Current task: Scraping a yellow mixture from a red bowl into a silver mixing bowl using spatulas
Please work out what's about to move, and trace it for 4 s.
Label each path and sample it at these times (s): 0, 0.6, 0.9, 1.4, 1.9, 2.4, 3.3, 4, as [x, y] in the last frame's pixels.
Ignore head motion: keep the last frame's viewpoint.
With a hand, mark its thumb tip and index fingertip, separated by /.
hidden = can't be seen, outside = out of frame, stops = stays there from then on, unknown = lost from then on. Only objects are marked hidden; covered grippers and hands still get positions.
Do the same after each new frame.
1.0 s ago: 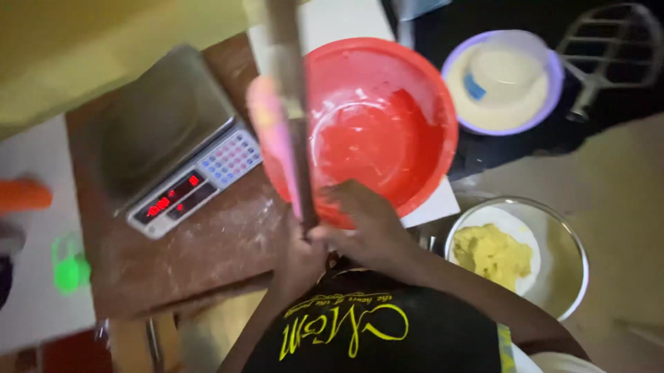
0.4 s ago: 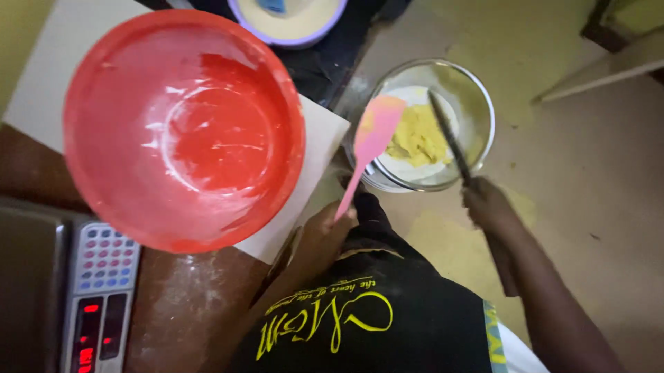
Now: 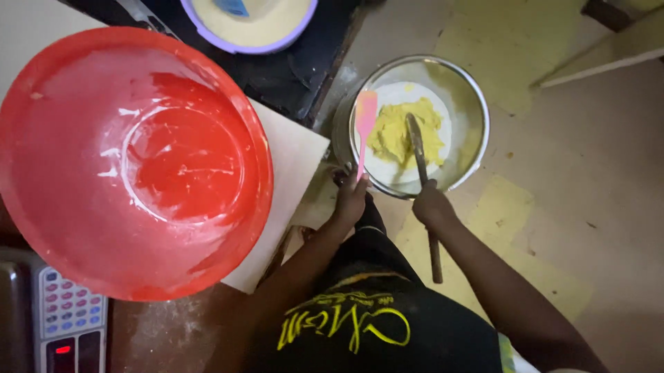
pink silicone spatula: [363, 143] [357, 155] [362, 158] [369, 163] [398, 166] [123, 299] outside outside
long wooden spatula: [426, 195] [430, 187] [413, 204] [448, 196] [396, 231] [396, 231] hidden hidden
red plastic bowl: [137, 164] [137, 164] [137, 164] [137, 164] [137, 164] [137, 164] [101, 201] outside
left hand: [368, 175]/[370, 177] [361, 180]/[366, 185] [364, 180]/[367, 175] [370, 191]/[363, 173] [362, 235]/[381, 234] [189, 330]/[218, 317] [77, 319]/[38, 313] outside
right hand: [424, 197]/[434, 188] [419, 196]/[426, 192] [414, 209]/[407, 186] [451, 202]/[455, 190] [373, 94]/[382, 78] outside outside outside

